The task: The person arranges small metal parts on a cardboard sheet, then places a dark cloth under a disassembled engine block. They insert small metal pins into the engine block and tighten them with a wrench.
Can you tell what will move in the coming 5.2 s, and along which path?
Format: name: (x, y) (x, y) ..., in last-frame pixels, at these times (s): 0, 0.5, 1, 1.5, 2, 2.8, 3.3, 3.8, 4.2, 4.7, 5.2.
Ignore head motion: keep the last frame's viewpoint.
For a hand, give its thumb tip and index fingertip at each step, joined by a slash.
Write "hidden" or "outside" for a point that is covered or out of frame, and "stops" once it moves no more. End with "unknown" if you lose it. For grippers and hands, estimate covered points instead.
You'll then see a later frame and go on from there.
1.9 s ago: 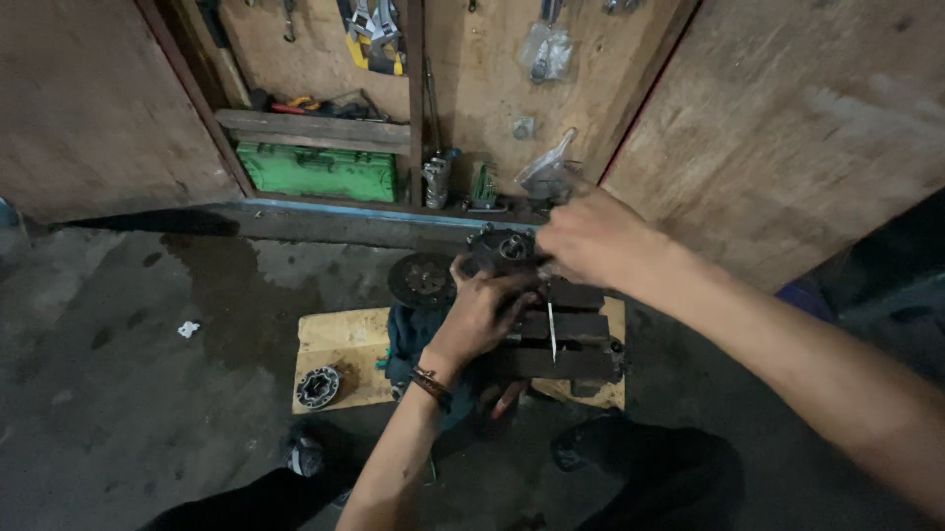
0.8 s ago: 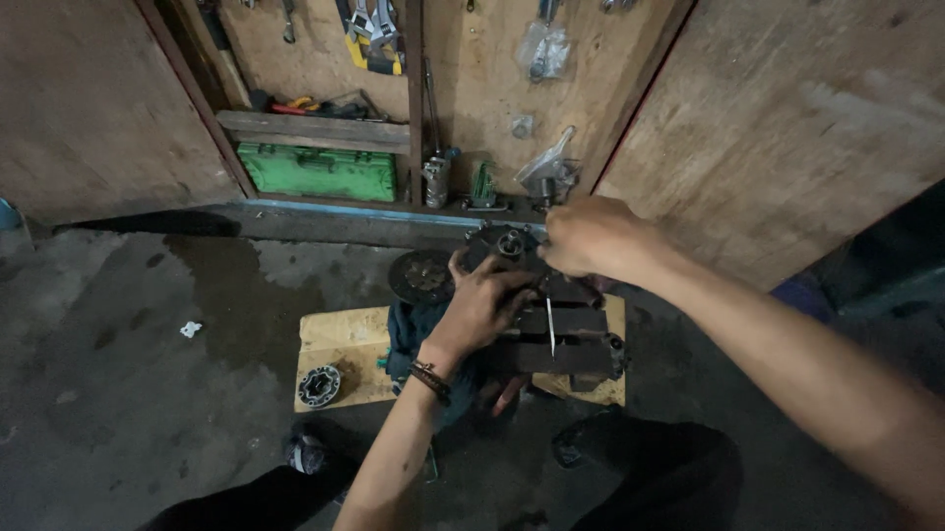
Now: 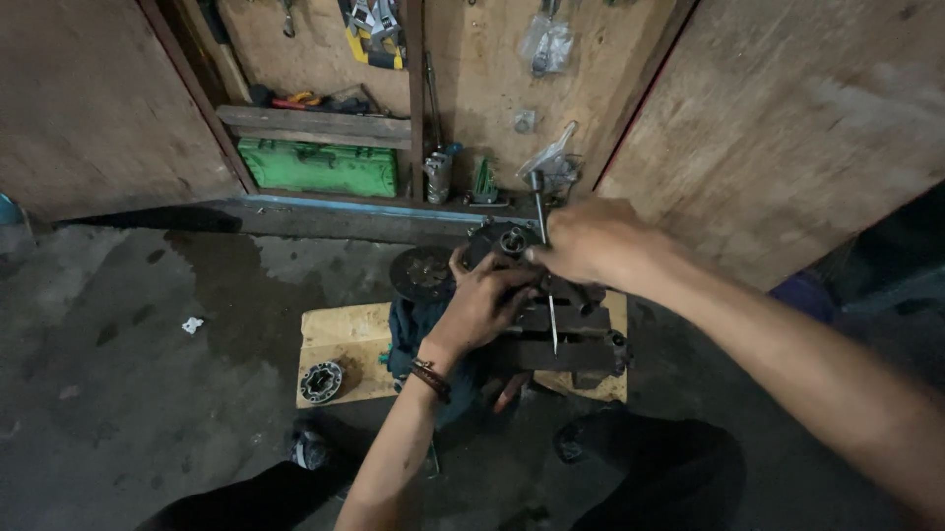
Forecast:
right hand: (539, 250)/(575, 265) (544, 251)/(560, 253) (568, 242)/(535, 228) (545, 253)/(576, 259) (547, 243)/(565, 250) (545, 243)/(571, 251) (559, 242)/(545, 225) (545, 245)/(567, 253) (567, 248)/(551, 237) (537, 259)/(570, 261) (552, 251)/(561, 255)

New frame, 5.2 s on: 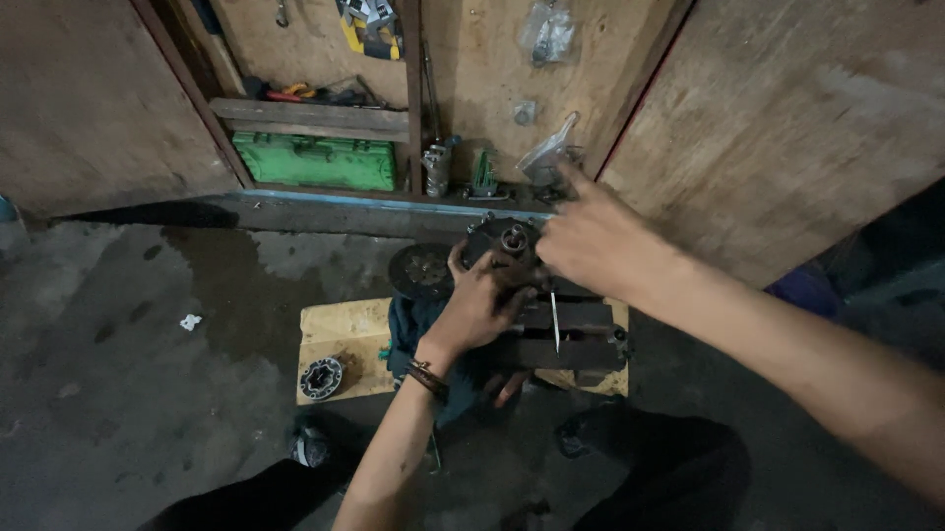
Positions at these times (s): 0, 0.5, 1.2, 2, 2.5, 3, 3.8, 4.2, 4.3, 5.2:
Y-shaped socket wrench: (557, 239) (554, 239) (551, 241) (554, 236) (569, 220) (580, 195) (511, 171) stops
left hand: (526, 296)/(532, 285) (528, 294)/(534, 285) (530, 290)/(534, 280) (530, 287)/(535, 276) (538, 281)/(537, 256) (458, 266)/(447, 238) (470, 228)/(486, 217) (465, 231)/(482, 225) (468, 233)/(483, 229) (491, 214)/(499, 194)
right hand: (551, 246)/(560, 250) (565, 243)/(571, 224) (534, 243)/(553, 246) (549, 246)/(573, 255) (556, 215)/(601, 240) (566, 203)/(607, 225) (496, 190)/(527, 174) (497, 203)/(525, 183) (497, 197)/(527, 181) (501, 184)/(534, 190)

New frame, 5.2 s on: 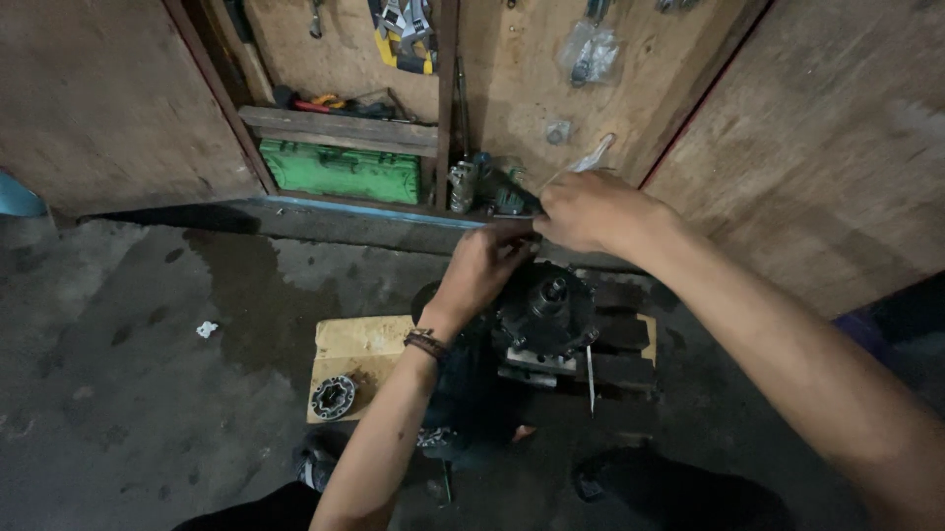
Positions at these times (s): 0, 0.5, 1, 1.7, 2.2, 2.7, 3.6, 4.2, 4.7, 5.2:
Y-shaped socket wrench: (543, 214) (542, 200) (550, 208) (550, 206) (548, 200) (548, 197) (541, 199) (539, 195) (542, 200) (546, 202)
left hand: (525, 254)/(533, 232) (520, 253)/(536, 232) (532, 261)/(544, 242) (524, 259)/(533, 242) (523, 269)/(536, 246) (515, 272)/(535, 243) (510, 268)/(536, 233) (511, 271)/(525, 248) (514, 274)/(527, 245) (527, 272)/(538, 250)
right hand: (534, 220)/(568, 225) (582, 208)/(521, 192) (544, 220)/(559, 206) (526, 214)/(566, 218) (544, 217)/(559, 207) (585, 189)/(533, 179) (534, 207)/(548, 196) (559, 202)/(521, 169) (527, 207)/(565, 213) (535, 208)/(547, 191)

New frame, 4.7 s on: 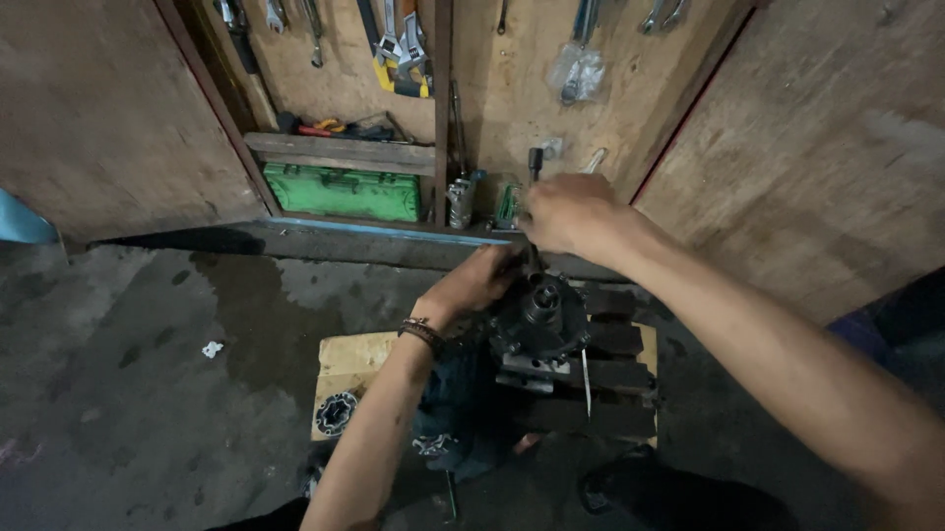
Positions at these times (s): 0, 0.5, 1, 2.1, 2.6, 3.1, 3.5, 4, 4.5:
left hand: (512, 286)/(523, 258) (523, 283)/(533, 263) (511, 287)/(520, 263) (524, 276)/(537, 261) (521, 267)/(535, 247) (513, 273)/(528, 253) (516, 279)/(536, 249) (524, 278)/(543, 250) (515, 279)/(539, 252)
right hand: (522, 222)/(558, 227) (530, 222)/(541, 207) (552, 206)/(535, 182) (543, 229)/(561, 216) (563, 225)/(575, 205) (522, 213)/(555, 214) (543, 221)/(559, 221) (579, 208)/(526, 188) (532, 216)/(556, 217)

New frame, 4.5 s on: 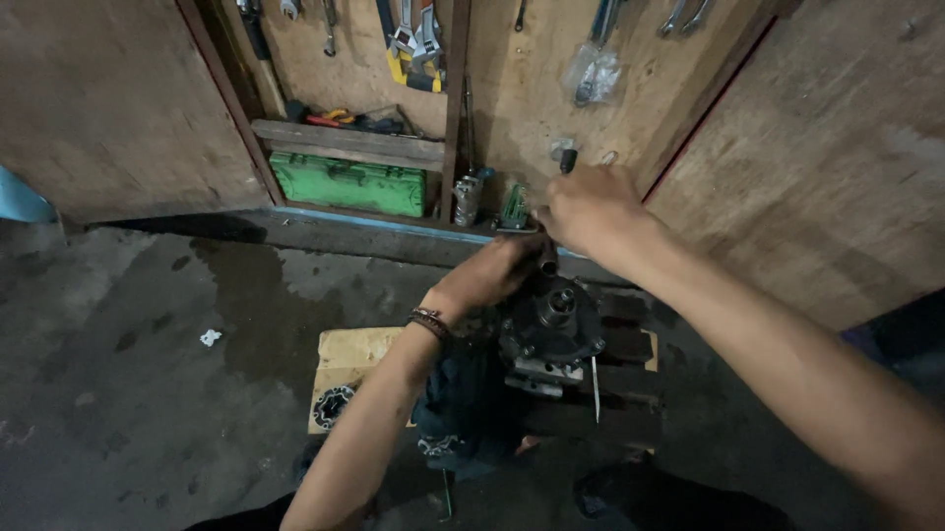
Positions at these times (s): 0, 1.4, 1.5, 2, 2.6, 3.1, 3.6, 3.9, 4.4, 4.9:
Y-shaped socket wrench: (557, 214) (561, 218) (559, 217) (548, 219) (549, 219) (554, 218) (574, 207) (538, 233) (520, 249) (520, 255)
left hand: (526, 277)/(551, 251) (530, 286)/(553, 244) (531, 288)/(549, 245) (529, 285)/(549, 244) (528, 281)/(552, 250) (538, 271)/(548, 240) (545, 272)/(554, 262) (509, 293)/(521, 281) (499, 300)/(507, 285) (499, 304)/(512, 287)
right hand: (547, 214)/(571, 216) (552, 235)/(577, 216) (551, 232)/(574, 216) (537, 228)/(563, 226) (539, 220)/(562, 219) (541, 216)/(579, 225) (560, 214)/(604, 223) (534, 261)/(560, 251) (515, 263)/(537, 253) (518, 266)/(533, 252)

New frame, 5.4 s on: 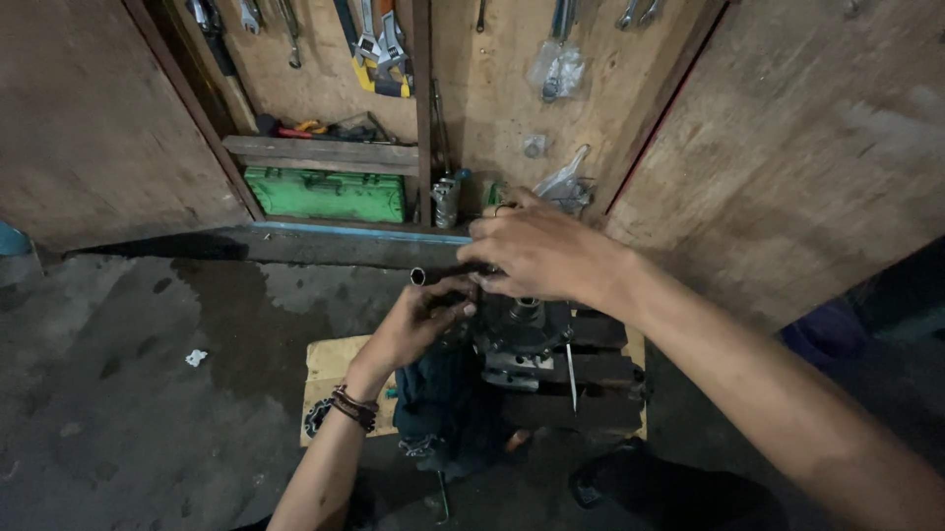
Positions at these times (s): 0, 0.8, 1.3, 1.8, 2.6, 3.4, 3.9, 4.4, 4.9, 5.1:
left hand: (459, 315)/(476, 296) (457, 311)/(467, 286) (468, 316)/(474, 285) (468, 316)/(472, 288) (466, 321)/(477, 301) (468, 318)/(477, 314) (476, 311)/(478, 319) (470, 310)/(475, 317) (470, 317)/(486, 307) (468, 325)/(485, 301)
right hand: (483, 283)/(479, 266) (477, 283)/(478, 268) (481, 286)/(481, 273) (482, 291)/(479, 277) (473, 275)/(499, 280) (485, 257)/(485, 267) (505, 259)/(483, 247) (470, 263)/(507, 281) (489, 276)/(511, 274) (501, 263)/(501, 246)

